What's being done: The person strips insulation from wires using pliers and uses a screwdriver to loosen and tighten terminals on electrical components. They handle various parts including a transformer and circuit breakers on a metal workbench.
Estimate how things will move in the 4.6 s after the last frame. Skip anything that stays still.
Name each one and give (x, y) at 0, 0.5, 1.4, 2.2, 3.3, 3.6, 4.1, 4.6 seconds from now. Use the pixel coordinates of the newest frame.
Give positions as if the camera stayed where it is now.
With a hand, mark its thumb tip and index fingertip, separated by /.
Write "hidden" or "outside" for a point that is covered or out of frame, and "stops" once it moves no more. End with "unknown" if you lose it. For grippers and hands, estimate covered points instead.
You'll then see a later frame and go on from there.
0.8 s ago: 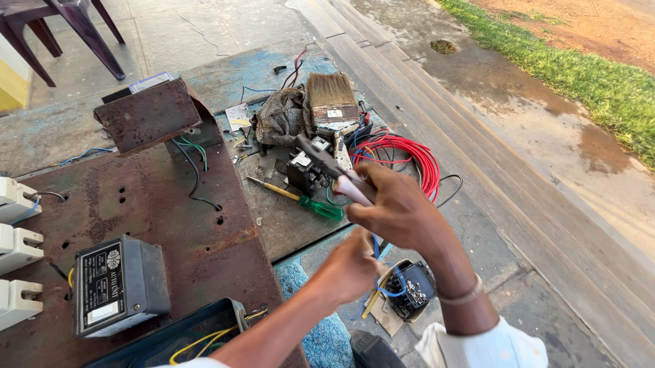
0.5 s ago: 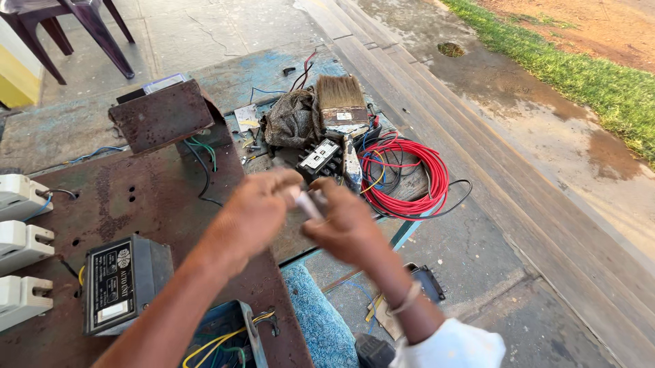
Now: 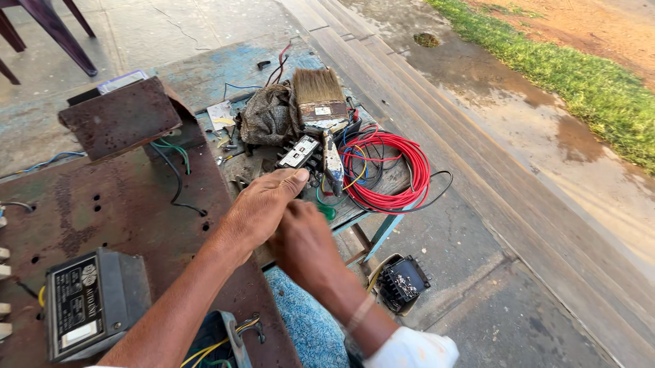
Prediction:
pliers with pale pink handles: (301, 212) (320, 215) stops
coil of red wire: (385, 172) (385, 179) (382, 179) (376, 179) (384, 179) (388, 177) (399, 177) (386, 169)
left hand: (302, 172)/(304, 173) (347, 227)/(364, 184) (328, 188)/(331, 168) (359, 235)/(370, 208) (326, 209)/(331, 195) (325, 210)/(326, 200) (379, 175)/(368, 152) (337, 152)/(338, 160)
right hand: (272, 238)/(278, 215) (405, 166)/(428, 150) (415, 164)/(418, 158) (408, 143)/(406, 146) (475, 117)/(462, 122) (518, 112)/(503, 117) (512, 79)/(494, 86) (354, 204)/(352, 195)

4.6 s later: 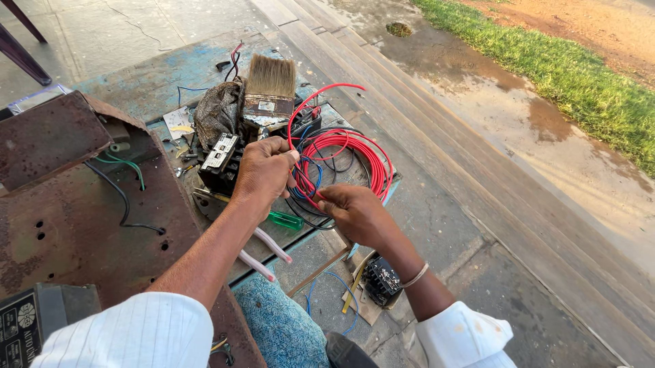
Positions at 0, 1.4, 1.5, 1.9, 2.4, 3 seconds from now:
coil of red wire: (346, 168) (339, 179) (344, 177) (338, 179) (330, 176) (290, 188)
left hand: (297, 153)/(299, 161) (337, 234)/(334, 205) (358, 243)/(358, 206) (331, 221)/(326, 201) (325, 214)/(323, 202) (177, 282)/(173, 239)
right hand: (320, 205)/(318, 196) (527, 88)/(509, 78) (479, 101)/(462, 85) (607, 47)/(576, 45) (392, 180)/(376, 161) (329, 317)/(318, 298)

